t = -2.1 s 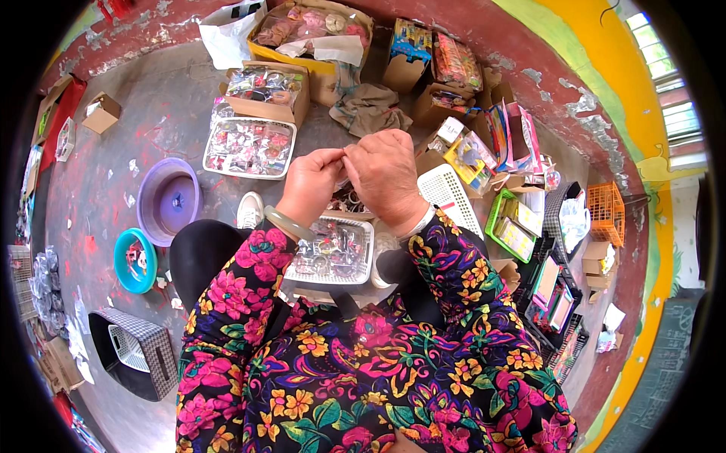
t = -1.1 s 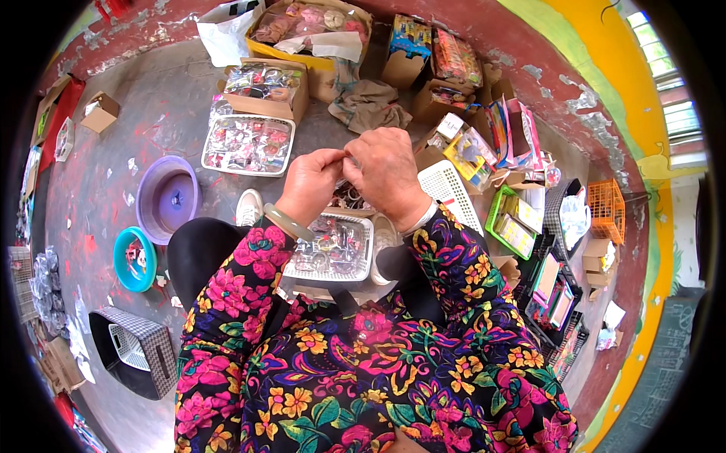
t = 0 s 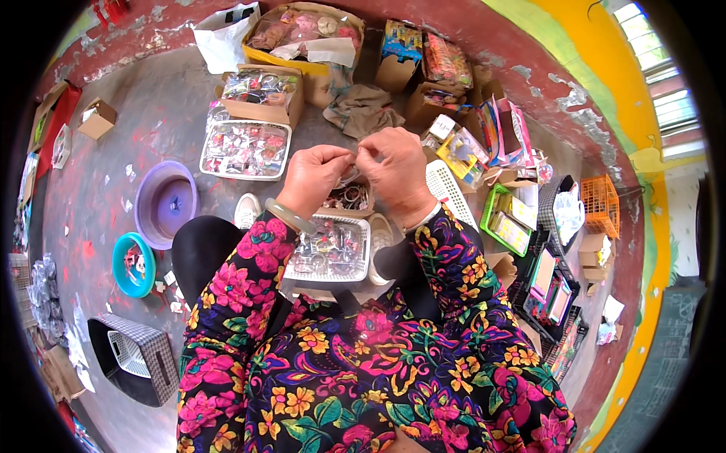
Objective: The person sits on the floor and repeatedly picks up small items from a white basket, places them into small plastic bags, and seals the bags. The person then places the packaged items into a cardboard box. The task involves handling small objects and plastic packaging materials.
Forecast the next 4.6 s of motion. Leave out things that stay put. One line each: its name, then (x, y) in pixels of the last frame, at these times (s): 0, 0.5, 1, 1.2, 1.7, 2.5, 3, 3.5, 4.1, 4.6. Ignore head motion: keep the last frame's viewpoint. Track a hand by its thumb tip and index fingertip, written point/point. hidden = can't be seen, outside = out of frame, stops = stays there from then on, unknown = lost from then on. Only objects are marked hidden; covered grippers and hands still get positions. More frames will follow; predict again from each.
small clear plastic bag with a dark hair tie: (351, 173) (355, 176) (352, 179) (354, 181) (354, 184) (357, 183) (358, 184) (360, 186) (362, 188) (371, 182)
thin red adhesive backing strip: hidden (452, 175) (478, 293) (466, 310) hidden hidden hidden hidden hidden hidden
small round yellow charm: hidden hidden hidden (462, 334) (462, 334) (462, 334) (462, 334) (462, 334) (481, 316) (473, 220)
right hand: (365, 152)/(368, 153) (470, 169)/(466, 166) (486, 290)/(485, 289) (473, 310)/(473, 307) (464, 320)/(465, 320) (461, 338)/(463, 333) (462, 335)/(462, 336) (488, 311)/(476, 310) (498, 293)/(488, 293) (477, 202)/(469, 198)

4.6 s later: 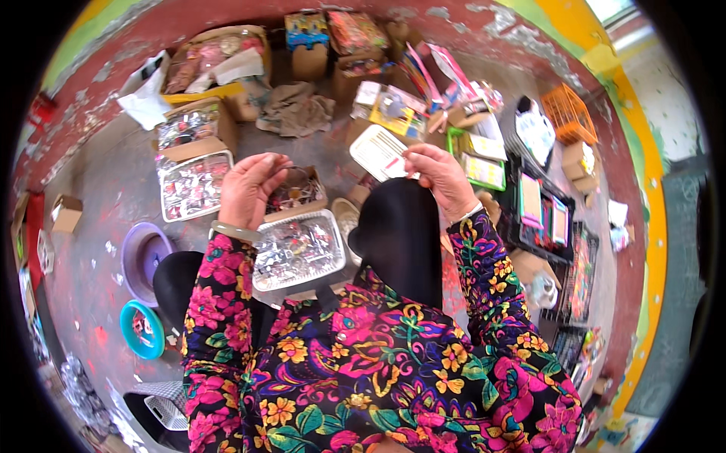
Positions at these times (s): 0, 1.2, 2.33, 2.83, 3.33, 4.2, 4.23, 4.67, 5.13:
small clear plastic bag with a dark hair tie: (294, 179) (265, 172) (266, 176) (268, 178) (269, 179) (269, 178) (269, 178) (265, 178) (262, 177)
small round yellow charm: (415, 176) hidden (280, 197) (280, 196) (279, 197) (276, 194) stops
left hand: (265, 157)/(275, 155) (242, 163)/(249, 156) (235, 163)/(243, 153) (231, 156)/(246, 153) (240, 162)/(247, 158) (246, 160)/(252, 158) (246, 160)/(252, 158) (240, 162)/(244, 158) (237, 161)/(241, 158)
right hand: (413, 155)/(406, 154) (268, 150)/(265, 152) (274, 145)/(264, 146) (275, 148)/(265, 150) (275, 153)/(263, 157) (261, 153)/(260, 154) (262, 153)/(262, 154) (267, 145)/(269, 148) (267, 145)/(266, 148)

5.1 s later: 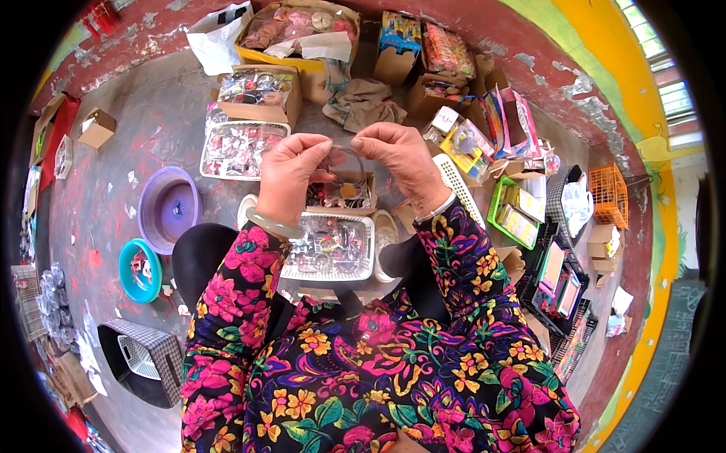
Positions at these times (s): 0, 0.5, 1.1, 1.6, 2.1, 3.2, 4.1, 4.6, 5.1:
small clear plastic bag with a dark hair tie: (344, 170) (352, 164) (354, 177) (362, 153) (345, 166) (337, 249) hidden hidden hidden
small round yellow charm: (348, 191) (358, 180) (360, 195) (364, 178) (348, 198) hidden hidden hidden hidden
left hand: (323, 144)/(327, 142) (330, 147)/(333, 131) (339, 164)/(352, 162) (316, 146)/(332, 137) (327, 152)/(334, 151) (300, 144)/(304, 147) (199, 115)/(204, 128) (246, 118)/(250, 132) (261, 122)/(267, 137)
right hand: (361, 140)/(357, 143) (366, 142)/(363, 146) (362, 154)/(360, 156) (385, 129)/(380, 133) (361, 145)/(358, 137) (342, 245)/(343, 253) (482, 162)/(481, 161) (456, 216)/(461, 214) (453, 213)/(462, 212)

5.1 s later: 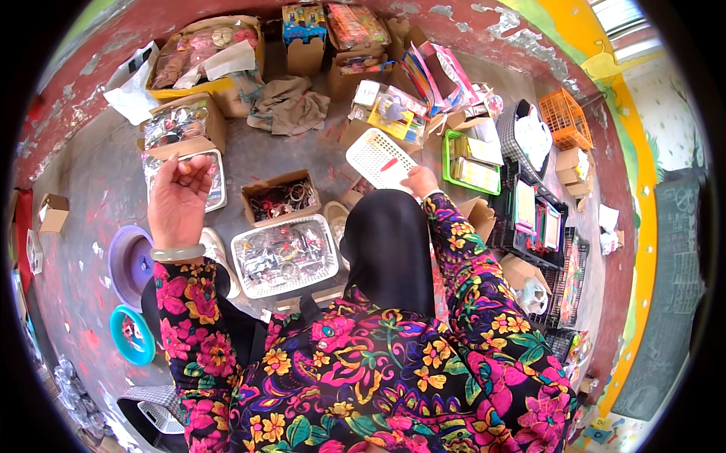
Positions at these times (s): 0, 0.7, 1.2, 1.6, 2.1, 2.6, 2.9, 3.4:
stack of clear bags with red strips: (396, 172) (233, 177) (250, 179) (247, 183) (254, 183) (258, 183) (256, 187) (259, 190)
left hand: (172, 160)/(180, 172) (220, 162)/(233, 152) (249, 171)/(255, 160) (246, 172)/(253, 161) (260, 178)/(266, 169) (268, 184)/(270, 178) (268, 186)/(273, 176) (271, 189)/(276, 181)
right hand: (400, 182)/(409, 178) (237, 183)/(242, 180) (249, 164)/(258, 162) (251, 168)/(260, 159) (261, 171)/(260, 165) (261, 181)/(257, 176) (256, 183)/(252, 175) (257, 188)/(260, 184)

